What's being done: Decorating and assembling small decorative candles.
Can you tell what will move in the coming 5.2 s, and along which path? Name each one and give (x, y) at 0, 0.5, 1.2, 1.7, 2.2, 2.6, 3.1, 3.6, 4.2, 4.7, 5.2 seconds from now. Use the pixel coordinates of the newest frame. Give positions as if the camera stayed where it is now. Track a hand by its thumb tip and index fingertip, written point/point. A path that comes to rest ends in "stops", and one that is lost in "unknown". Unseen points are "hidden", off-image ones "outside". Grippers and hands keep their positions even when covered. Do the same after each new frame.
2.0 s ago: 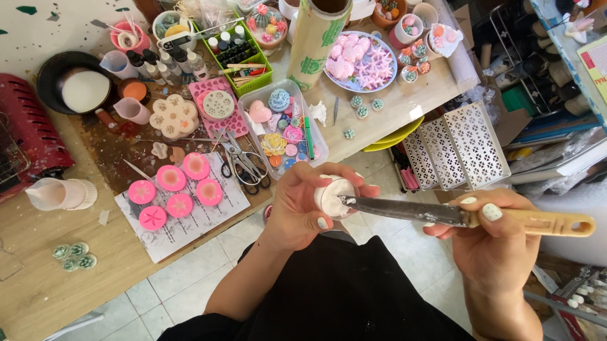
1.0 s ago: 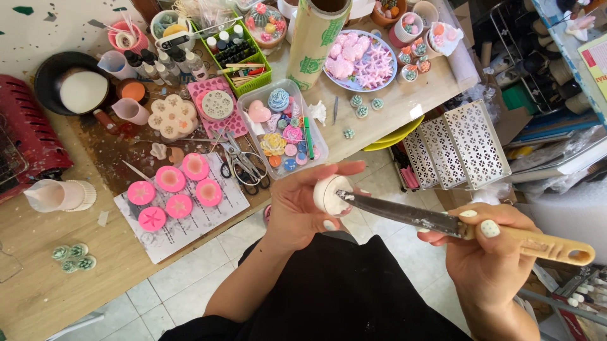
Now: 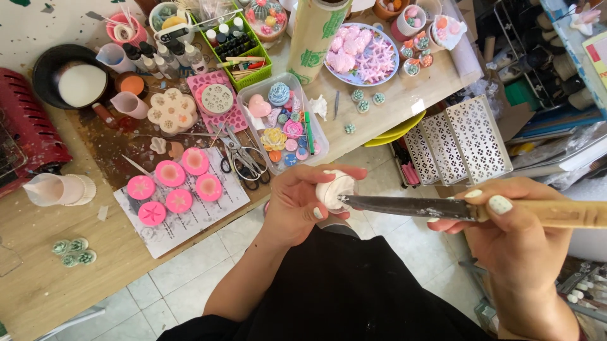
small glass cup of white wax: (336, 191) (344, 187) (360, 173) (361, 171) (362, 175) (363, 178) (366, 177) (367, 177) (372, 180) (380, 178) (385, 176)
knife with tan handle: (476, 210) (485, 189) (500, 169) (512, 167) (510, 168) (501, 169) (515, 175) (523, 173) (520, 173) (506, 171) (521, 163)
left hand: (323, 211)/(329, 175) (340, 210)/(334, 167) (357, 199)/(358, 151) (363, 198)/(358, 153) (360, 201)/(362, 157) (360, 202)/(363, 157) (364, 202)/(365, 156) (361, 197)/(367, 154) (367, 202)/(370, 159) (378, 207)/(374, 165) (360, 174)/(374, 156)
right hand: (503, 204)/(475, 203) (508, 182)/(480, 185) (520, 156)/(494, 161) (544, 155)/(516, 162) (533, 158)/(504, 158) (522, 157)/(494, 155) (546, 164)/(517, 165) (551, 163)/(521, 166) (546, 162)/(516, 164) (524, 156)/(501, 156) (539, 147)/(518, 152)

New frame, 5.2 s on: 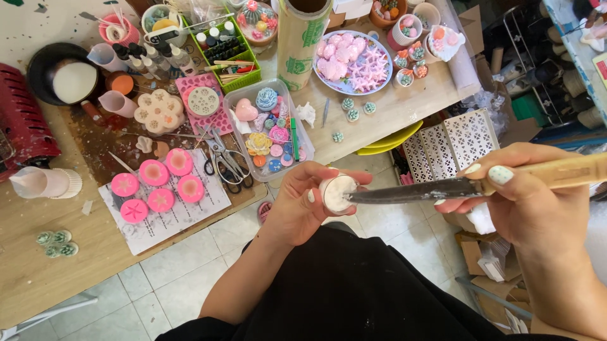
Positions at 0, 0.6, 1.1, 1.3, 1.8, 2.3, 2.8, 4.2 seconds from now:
knife with tan handle: (482, 187) (483, 187) (480, 187) (478, 188) (487, 190) (480, 189) (469, 185) (468, 188)
left hand: (312, 192)/(330, 174) (320, 204)/(349, 168) (325, 206)/(344, 165) (327, 208)/(341, 166) (328, 216)/(337, 174) (335, 221)/(329, 178) (311, 200)/(321, 177) (318, 209)/(328, 172)
right hand: (500, 171)/(480, 175) (503, 170)/(480, 172) (501, 171)/(479, 175) (500, 173)/(476, 176) (505, 175)/(480, 179) (498, 171)/(478, 175) (487, 168)/(468, 173) (484, 177)/(462, 180)

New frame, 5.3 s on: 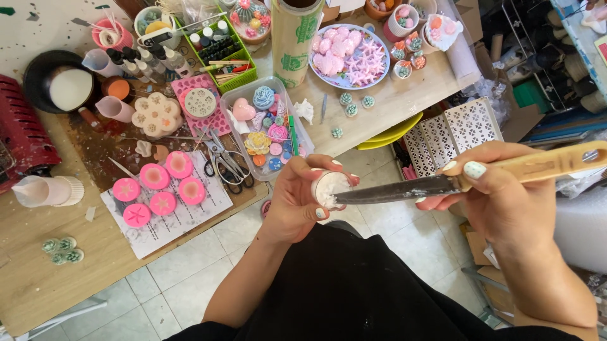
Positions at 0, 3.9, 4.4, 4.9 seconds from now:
small glass cup of white wax: (331, 189) outside outside (12, 218)
knife with tan handle: (461, 183) hidden (259, 226) (256, 245)
left hand: (325, 212)/(318, 179) outside outside/(5, 186) outside/(70, 183)

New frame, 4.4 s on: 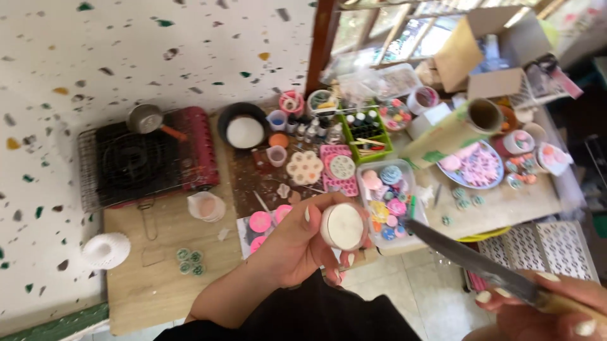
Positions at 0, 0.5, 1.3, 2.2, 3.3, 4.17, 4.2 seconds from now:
small glass cup of white wax: (342, 226) (392, 237) (397, 236) (399, 242) (397, 231) (394, 241) (393, 241)
knife with tan handle: (526, 289) (541, 305) (539, 281) (534, 271) (519, 268) (513, 257) (514, 258)
left hand: (302, 207)/(361, 211) (368, 228)/(400, 220) (376, 220)/(408, 221) (382, 213)/(409, 230) (387, 204)/(411, 223) (388, 211)/(411, 230) (387, 211)/(409, 231)
right hand: (571, 300)/(521, 281) (578, 300)/(545, 282) (578, 279)/(545, 277) (563, 267)/(531, 265) (548, 266)/(527, 263) (538, 256)/(508, 249) (538, 257)/(508, 249)

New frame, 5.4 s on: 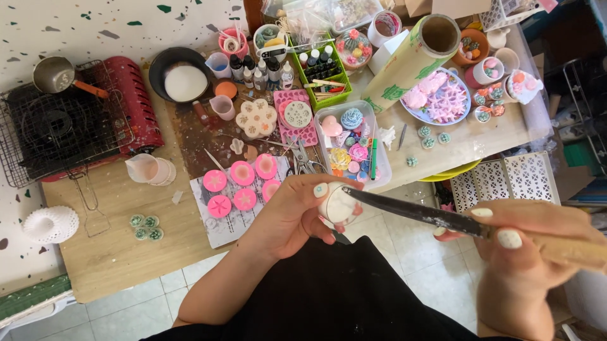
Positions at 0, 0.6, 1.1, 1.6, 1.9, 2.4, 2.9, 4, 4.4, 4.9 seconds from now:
small glass cup of white wax: (337, 202) (331, 198) (337, 207) (342, 189) (342, 190) (347, 188) (347, 195) (352, 196) (354, 196) (356, 200)
knife with tan handle: (482, 230) (469, 236) (465, 176) (489, 214) (485, 208) (488, 208) (484, 204) (487, 224) stops
left hand: (318, 186)/(356, 184) (318, 174)/(346, 186) (330, 180)/(355, 202) (329, 193)/(351, 164) (327, 195)/(352, 164) (338, 204)/(345, 161) (337, 201)/(355, 167) (337, 209)/(356, 167) (347, 213)/(352, 170) (340, 213)/(357, 173)
right hand: (512, 226)/(492, 215) (485, 245)/(467, 228) (477, 164)/(459, 164) (515, 211)/(494, 211) (507, 201)/(484, 203) (508, 197)/(488, 198) (507, 194)/(490, 200) (512, 219)/(500, 220) (525, 221)/(512, 218) (522, 220)/(506, 220)

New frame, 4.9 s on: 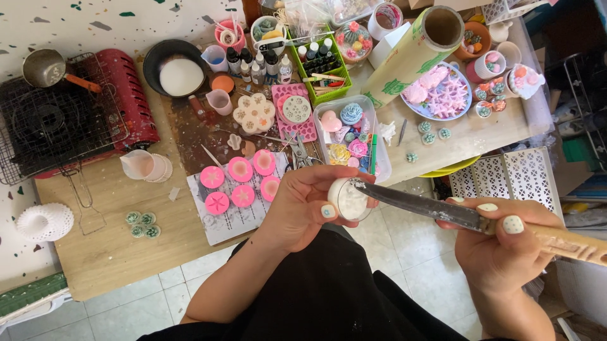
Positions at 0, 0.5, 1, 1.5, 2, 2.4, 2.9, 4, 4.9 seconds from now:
small glass cup of white wax: (350, 198) (347, 205) (344, 216) (346, 176) (348, 194) (352, 211) (343, 200) (347, 213) (346, 209)
knife with tan handle: (486, 224) (484, 225) (485, 225) (473, 222) (484, 232) (490, 231) (490, 250) (488, 239) (487, 235)
left hand: (333, 211)/(351, 170) (327, 199)/(359, 179) (330, 190)/(365, 205) (341, 199)/(351, 157) (328, 198)/(367, 180) (327, 202)/(366, 206) (321, 199)/(362, 189) (324, 199)/(368, 196) (320, 199)/(365, 187)
right hand: (519, 218)/(502, 218) (514, 217)/(498, 216) (503, 219)/(481, 216) (497, 222)/(477, 215) (513, 232)/(503, 231) (514, 223)/(494, 221) (468, 240)/(499, 255) (515, 235)/(502, 229) (512, 228)/(498, 223)

